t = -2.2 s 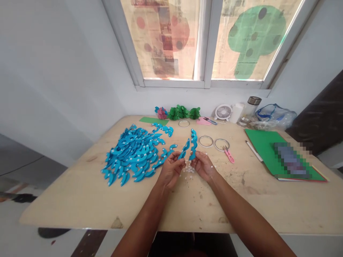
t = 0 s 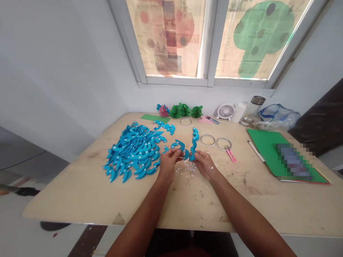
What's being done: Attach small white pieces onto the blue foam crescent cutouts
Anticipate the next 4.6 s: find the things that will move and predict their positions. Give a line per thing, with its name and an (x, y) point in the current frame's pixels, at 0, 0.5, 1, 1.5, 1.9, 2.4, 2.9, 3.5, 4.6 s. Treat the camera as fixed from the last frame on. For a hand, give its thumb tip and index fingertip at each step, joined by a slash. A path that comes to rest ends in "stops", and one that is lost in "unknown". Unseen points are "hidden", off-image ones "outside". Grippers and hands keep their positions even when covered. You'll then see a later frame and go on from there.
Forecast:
blue foam double-crescent cutout: (182, 148) (189, 154) hidden hidden hidden hidden hidden (186, 154) (186, 152)
left hand: (181, 150)/(180, 150) (187, 153)/(187, 155) stops

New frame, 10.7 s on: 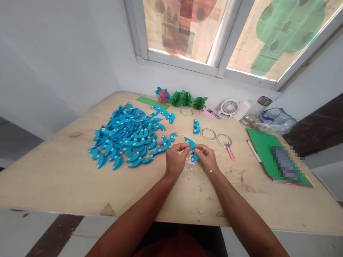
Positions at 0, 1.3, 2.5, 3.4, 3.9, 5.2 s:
right hand: (195, 151)/(193, 149) (197, 152)/(196, 149) (194, 155)/(193, 156) (193, 152)/(193, 155) (195, 154)/(192, 150) (197, 152)/(196, 152)

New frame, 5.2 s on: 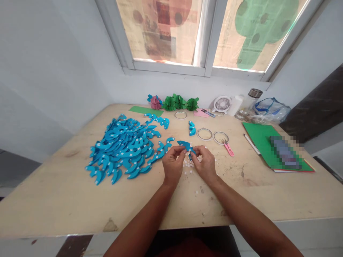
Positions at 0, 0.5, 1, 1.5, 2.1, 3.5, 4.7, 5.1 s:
blue foam double-crescent cutout: (187, 147) (188, 147) (187, 147) (188, 148) (188, 148) (191, 154) (186, 160) (192, 154)
left hand: (187, 151)/(185, 149) (188, 152)/(186, 149) (188, 151)/(185, 148) (188, 152)/(185, 148) (188, 152)/(184, 150) (192, 155)/(189, 153) (181, 148)/(179, 153) (189, 151)/(189, 152)
right hand: (193, 154)/(192, 153) (193, 155)/(190, 157) (193, 154)/(191, 155) (194, 153)/(193, 155) (194, 153)/(194, 156) (193, 151)/(192, 154) (187, 157)/(187, 160) (193, 151)/(193, 154)

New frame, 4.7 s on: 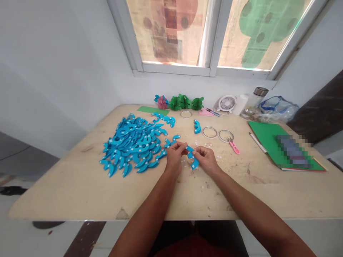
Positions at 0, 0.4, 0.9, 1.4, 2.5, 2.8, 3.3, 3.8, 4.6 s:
blue foam double-crescent cutout: (192, 156) (198, 150) (197, 150) (202, 147) (202, 147) (203, 148) (203, 148) (201, 147) (198, 147)
left hand: (187, 143)/(186, 148) (194, 146)/(195, 148) (196, 150)/(195, 149) (205, 159)/(201, 153) (204, 155)/(201, 153) (204, 156)/(201, 155) (202, 155)/(202, 153) (200, 153)/(200, 150) (198, 152)/(199, 153)
right hand: (193, 152)/(193, 156) (199, 147)/(199, 150) (198, 148)/(198, 150) (204, 144)/(202, 146) (204, 144)/(202, 147) (204, 144)/(203, 147) (205, 144)/(203, 147) (202, 145)/(200, 147) (200, 147)/(197, 149)

